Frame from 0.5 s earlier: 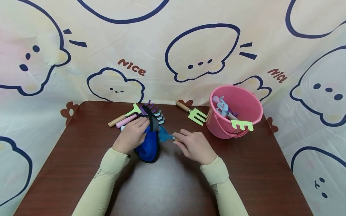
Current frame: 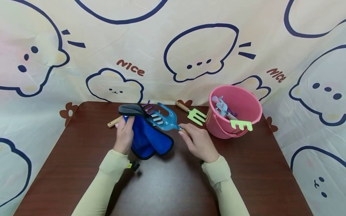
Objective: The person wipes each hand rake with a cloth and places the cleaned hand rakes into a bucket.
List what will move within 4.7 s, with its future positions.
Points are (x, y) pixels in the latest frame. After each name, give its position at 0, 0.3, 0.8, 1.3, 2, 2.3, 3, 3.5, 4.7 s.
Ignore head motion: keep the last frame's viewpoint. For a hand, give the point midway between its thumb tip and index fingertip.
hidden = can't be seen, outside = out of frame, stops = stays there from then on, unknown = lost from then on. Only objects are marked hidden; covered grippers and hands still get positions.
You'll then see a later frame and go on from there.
blue and dark gray cloth: (153, 146) (156, 148) (162, 152) (163, 158) (162, 158) (163, 157) (160, 151) stops
dark blue rake with wooden handle: (172, 123) (164, 123) (160, 127) (174, 134) (198, 126) (232, 114) (258, 110) (231, 104) (231, 104)
small green toothed rake: (241, 125) (241, 125) (241, 125) (241, 125) (241, 125) (241, 125) (241, 125) (235, 119) (230, 110)
right hand: (174, 132) (165, 133) (162, 140) (171, 135) (205, 122) (239, 114) (269, 112) (244, 110) (175, 111)

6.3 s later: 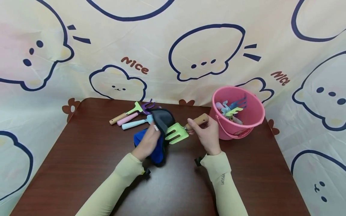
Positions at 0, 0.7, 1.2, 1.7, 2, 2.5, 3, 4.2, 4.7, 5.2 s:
blue and dark gray cloth: (156, 137) (155, 143) (156, 143) (161, 140) (162, 143) (159, 141) (153, 139) hidden (158, 142) (156, 143)
green garden fork with wooden handle: (185, 129) (183, 133) (203, 123) (184, 118) (166, 122) (167, 122) (176, 121) (168, 123) (162, 128) (156, 131)
left hand: (157, 120) (167, 136) (162, 131) (155, 123) (154, 124) (152, 124) (140, 118) unknown
right hand: (187, 121) (182, 125) (206, 116) (189, 116) (172, 127) (169, 130) (177, 129) (171, 132) (163, 141) (158, 143)

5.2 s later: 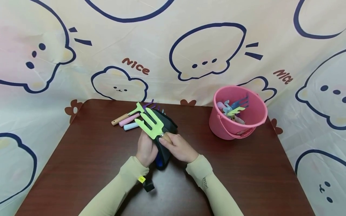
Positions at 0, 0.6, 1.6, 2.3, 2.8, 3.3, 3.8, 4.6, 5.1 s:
blue and dark gray cloth: (157, 143) (154, 145) (162, 149) (165, 147) (163, 153) (164, 154) (156, 143) (148, 141) (145, 145)
green garden fork with wooden handle: (158, 131) (166, 122) (172, 128) (184, 125) (174, 129) (219, 112) (257, 108) (246, 111) (239, 113)
light blue hand rake: (132, 125) (132, 125) (132, 125) (132, 125) (132, 125) (132, 125) (132, 125) (132, 125) (147, 121)
right hand: (159, 143) (164, 133) (180, 122) (191, 118) (178, 125) (227, 110) (262, 108) unknown

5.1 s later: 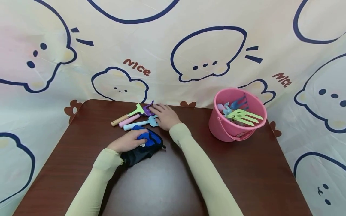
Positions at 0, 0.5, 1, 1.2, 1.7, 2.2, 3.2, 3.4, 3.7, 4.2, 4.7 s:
blue and dark gray cloth: (145, 146) (145, 145) (144, 145) (145, 145) (142, 140) (142, 140) (139, 138) (141, 132) (157, 133) (162, 132) (158, 137)
light blue hand rake: (148, 122) (153, 123) (175, 124) (182, 125) (183, 125) (183, 116) (184, 110) (187, 108) (182, 111) (167, 119) (165, 121)
purple rake with pink handle: (139, 115) (146, 115) (167, 116) (174, 117) (183, 115) stops
small green rake with wooden handle: (129, 115) (135, 114) (156, 113) (164, 114) stops
left hand: (145, 137) (144, 137) (144, 136) (145, 134) (136, 118) (133, 119) (123, 124) (127, 122) (150, 115) (153, 113) (148, 112)
right hand: (150, 113) (157, 120) (182, 122) (188, 123) (167, 130) (179, 118) (184, 119) (183, 120) (178, 123) (165, 132) (163, 134)

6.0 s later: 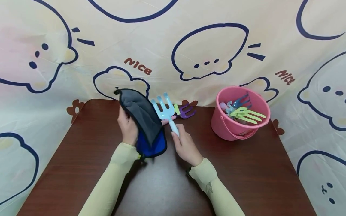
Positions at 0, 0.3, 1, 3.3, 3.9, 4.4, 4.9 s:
blue and dark gray cloth: (145, 123) (148, 127) (155, 137) (144, 130) (149, 125) (153, 119) (166, 130)
light blue hand rake: (170, 118) (167, 119) (161, 121) (154, 134) (161, 134) (159, 126) (168, 119)
right hand: (167, 132) (164, 133) (159, 137) (161, 145) (167, 145) (161, 139) (166, 136)

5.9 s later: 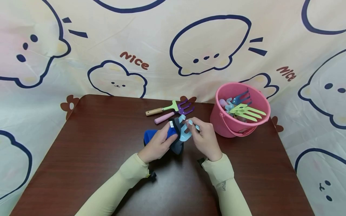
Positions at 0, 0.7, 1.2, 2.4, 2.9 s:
light blue hand rake: (183, 135) (186, 135) (197, 131) (246, 107) (246, 109)
left hand: (175, 128) (178, 139) (180, 140) (163, 132) (161, 127)
right hand: (182, 123) (191, 121) (210, 117) (258, 109) (261, 112)

